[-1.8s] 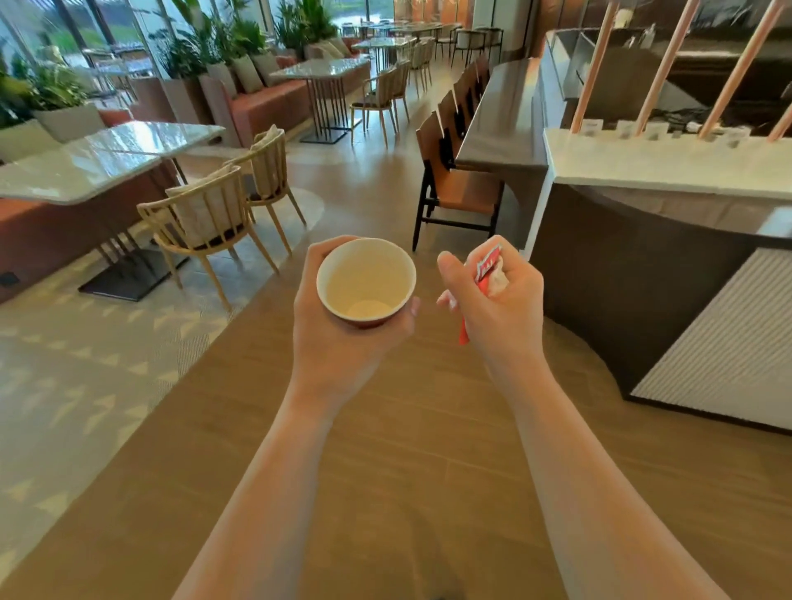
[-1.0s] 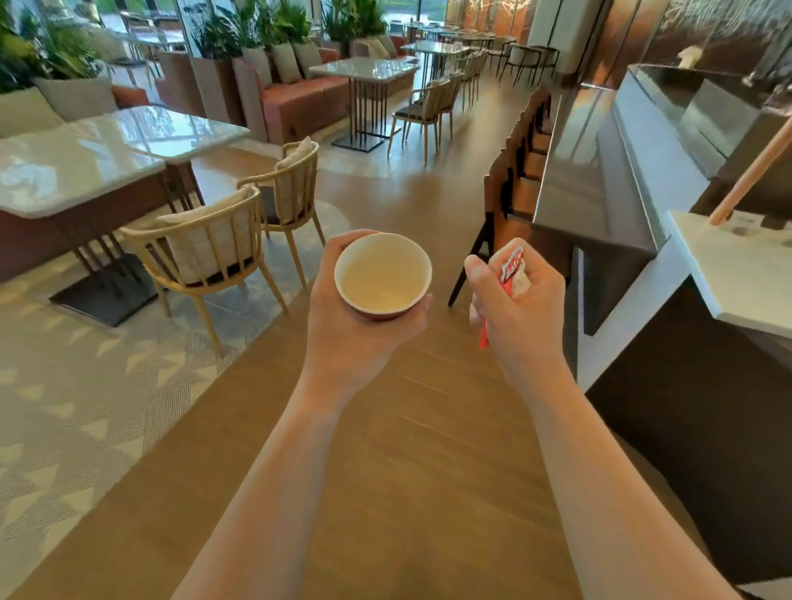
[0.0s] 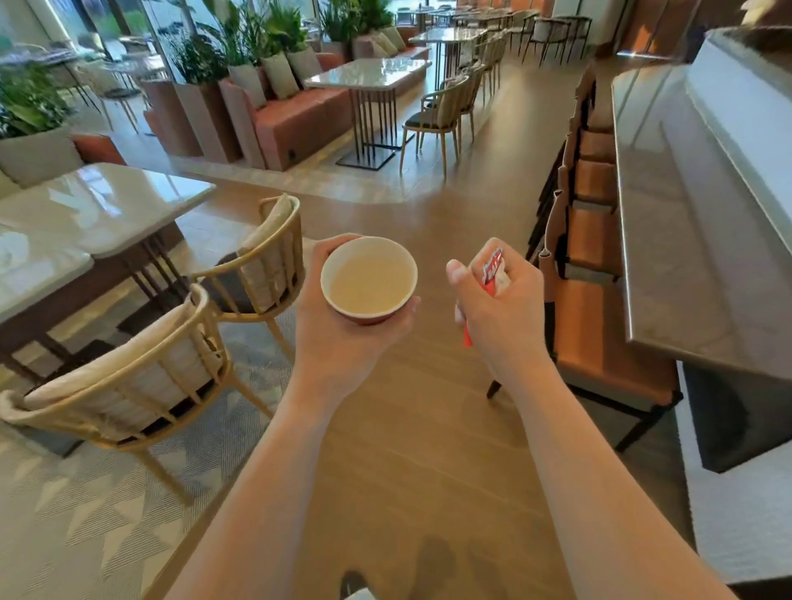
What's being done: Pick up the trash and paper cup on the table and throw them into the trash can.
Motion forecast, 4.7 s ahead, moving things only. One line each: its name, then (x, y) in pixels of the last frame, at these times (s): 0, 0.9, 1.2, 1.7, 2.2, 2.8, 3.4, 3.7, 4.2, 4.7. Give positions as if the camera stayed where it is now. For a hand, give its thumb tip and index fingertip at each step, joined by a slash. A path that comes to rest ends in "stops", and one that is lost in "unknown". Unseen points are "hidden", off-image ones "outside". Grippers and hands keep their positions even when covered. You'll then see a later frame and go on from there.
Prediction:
paper cup with white interior: (369, 281) (411, 103) (440, 67) (446, 53) (447, 30) (481, 16) (490, 13) (499, 10) outside (527, 6)
red wrapper and white tissue bunch: (493, 276) (463, 106) (483, 67) (478, 53) (473, 31) (501, 15) (508, 11) (516, 10) (537, 4) (540, 7)
left hand: (413, 303)/(362, 248) (428, 113)/(411, 90) (455, 76)/(441, 56) (458, 58)/(445, 45) (456, 34)/(446, 22) (488, 19)/(481, 10) (497, 15)/(490, 8) (505, 14)/(499, 5) (528, 1)/outside (532, 8)/(526, 2)
right hand: (455, 261)/(478, 292) (448, 99)/(453, 112) (469, 63)/(475, 70) (467, 51)/(469, 51) (464, 30)/(466, 32) (493, 11)/(497, 20) (502, 8)/(506, 17) (511, 8)/(513, 14) (531, 4)/(534, 7) (535, 6)/(538, 10)

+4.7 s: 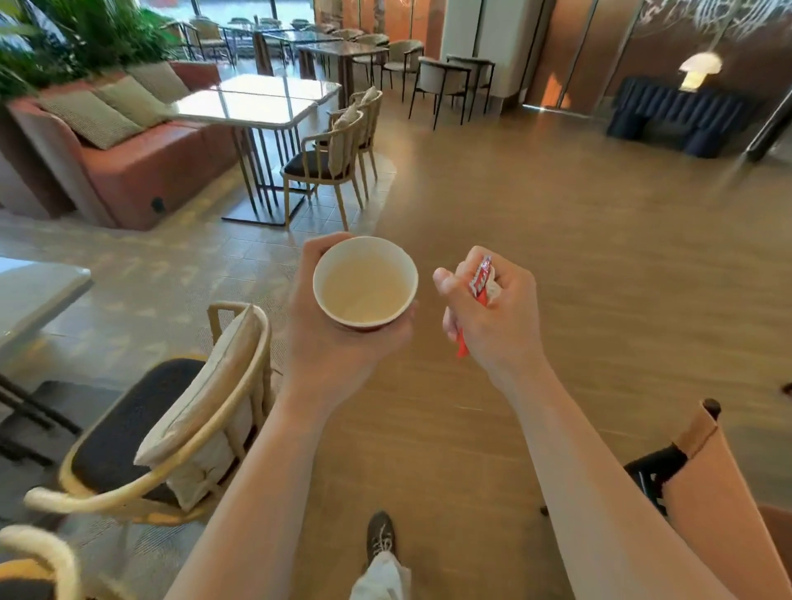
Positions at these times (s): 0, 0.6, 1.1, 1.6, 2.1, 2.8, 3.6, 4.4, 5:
paper cup with white interior: (365, 283) (404, 115) (445, 61) (427, 58) (417, 41) (419, 24) (392, 18) (366, 14) (325, 9)
red wrapper and white tissue bunch: (481, 285) (465, 136) (484, 77) (454, 67) (442, 50) (436, 30) (408, 19) (378, 10) (334, 3)
left hand: (413, 309)/(360, 249) (425, 128)/(402, 95) (459, 74)/(444, 48) (438, 66)/(425, 49) (427, 48)/(416, 33) (426, 29)/(418, 18) (398, 23)/(390, 13) (371, 16)/(364, 10) (329, 11)/(322, 6)
right hand: (440, 270)/(469, 303) (443, 114)/(456, 128) (472, 61)/(480, 71) (444, 55)/(450, 60) (432, 39)/(436, 40) (430, 21)/(433, 25) (402, 14)/(404, 17) (373, 10)/(374, 12) (328, 6)/(329, 9)

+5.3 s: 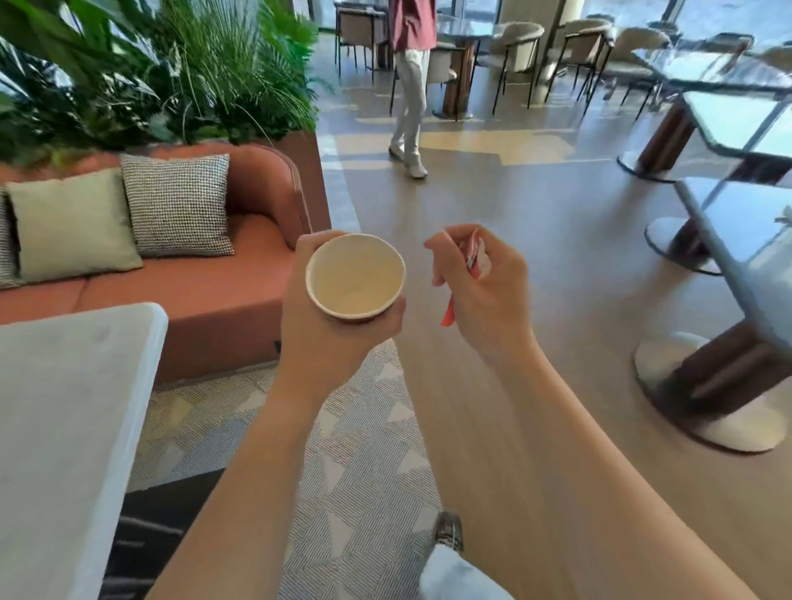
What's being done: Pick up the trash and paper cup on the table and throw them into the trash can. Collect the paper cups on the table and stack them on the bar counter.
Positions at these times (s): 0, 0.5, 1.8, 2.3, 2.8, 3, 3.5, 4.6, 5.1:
paper cup with white interior: (355, 277) (353, 146) (327, 232) (324, 231) (301, 149) (288, 115) (214, 110) hidden hidden
red wrapper and white tissue bunch: (475, 261) (416, 93) (352, 229) (348, 228) (351, 203) (351, 203) hidden hidden hidden
left hand: (397, 300)/(350, 250) (380, 156)/(348, 126) (339, 234)/(324, 226) (335, 231)/(320, 225) (316, 153)/(296, 142) (305, 121)/(280, 106) (231, 115)/(195, 90) unknown
right hand: (435, 234)/(430, 248) (401, 107)/(392, 112) (345, 231)/(351, 232) (341, 225)/(343, 223) (332, 123)/(329, 126) (318, 87)/(313, 90) (205, 58)/(185, 64) unknown

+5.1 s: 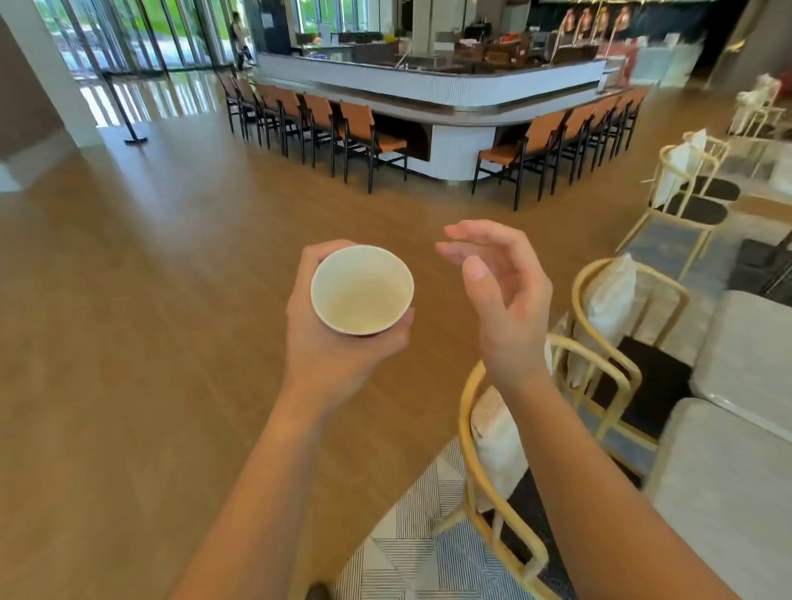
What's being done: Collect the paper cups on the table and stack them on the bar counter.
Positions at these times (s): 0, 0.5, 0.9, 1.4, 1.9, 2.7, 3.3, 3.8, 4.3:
paper cup with white interior: (361, 291) (297, 165) (364, 136) (428, 106) (463, 77) (554, 65) (585, 61) (610, 66) (633, 56)
left hand: (410, 316)/(358, 253) (322, 180)/(295, 144) (380, 150)/(364, 120) (438, 116)/(429, 94) (471, 84)/(465, 67) (560, 71)/(556, 58) (591, 66)/(587, 56) (615, 71)/(612, 62) (640, 59)/(635, 51)
right hand: (472, 251)/(465, 224) (349, 129)/(359, 119) (398, 115)/(407, 107) (451, 91)/(458, 87) (484, 70)/(491, 68) (571, 59)/(577, 56) (599, 52)/(603, 52) (625, 59)/(628, 58) (649, 48)/(652, 46)

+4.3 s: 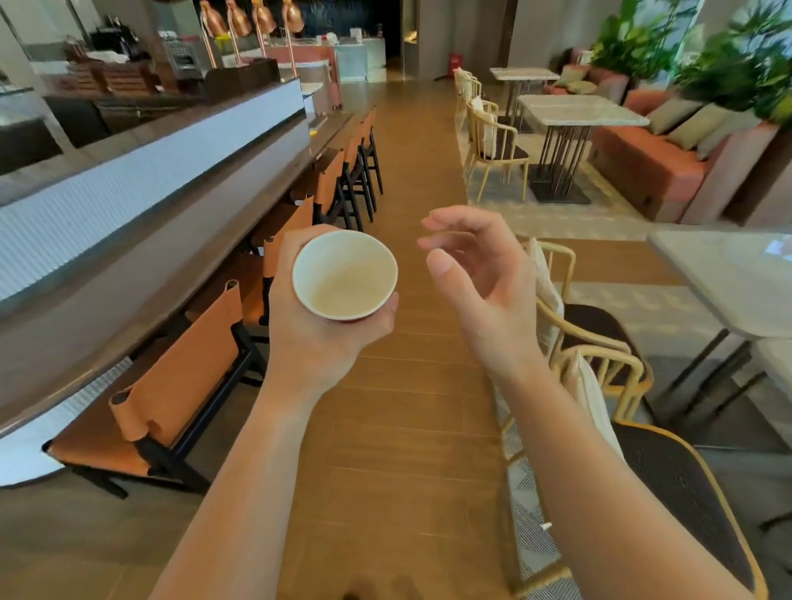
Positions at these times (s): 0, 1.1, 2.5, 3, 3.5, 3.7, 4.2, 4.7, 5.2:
paper cup with white interior: (345, 276) (371, 98) (387, 69) (397, 55) (391, 50) (391, 51) (396, 45) (386, 48) (368, 43)
left hand: (397, 296)/(341, 236) (386, 103)/(371, 87) (396, 73)/(387, 63) (404, 56)/(397, 50) (397, 51)/(390, 45) (397, 53)/(390, 47) (402, 47)/(395, 40) (391, 49)/(385, 45) (373, 44)/(367, 40)
right hand: (436, 243)/(440, 213) (395, 91)/(398, 84) (400, 61)/(401, 58) (408, 51)/(409, 48) (401, 46)/(402, 45) (401, 46)/(401, 45) (405, 41)/(405, 39) (394, 45)/(393, 43) (375, 39)/(374, 38)

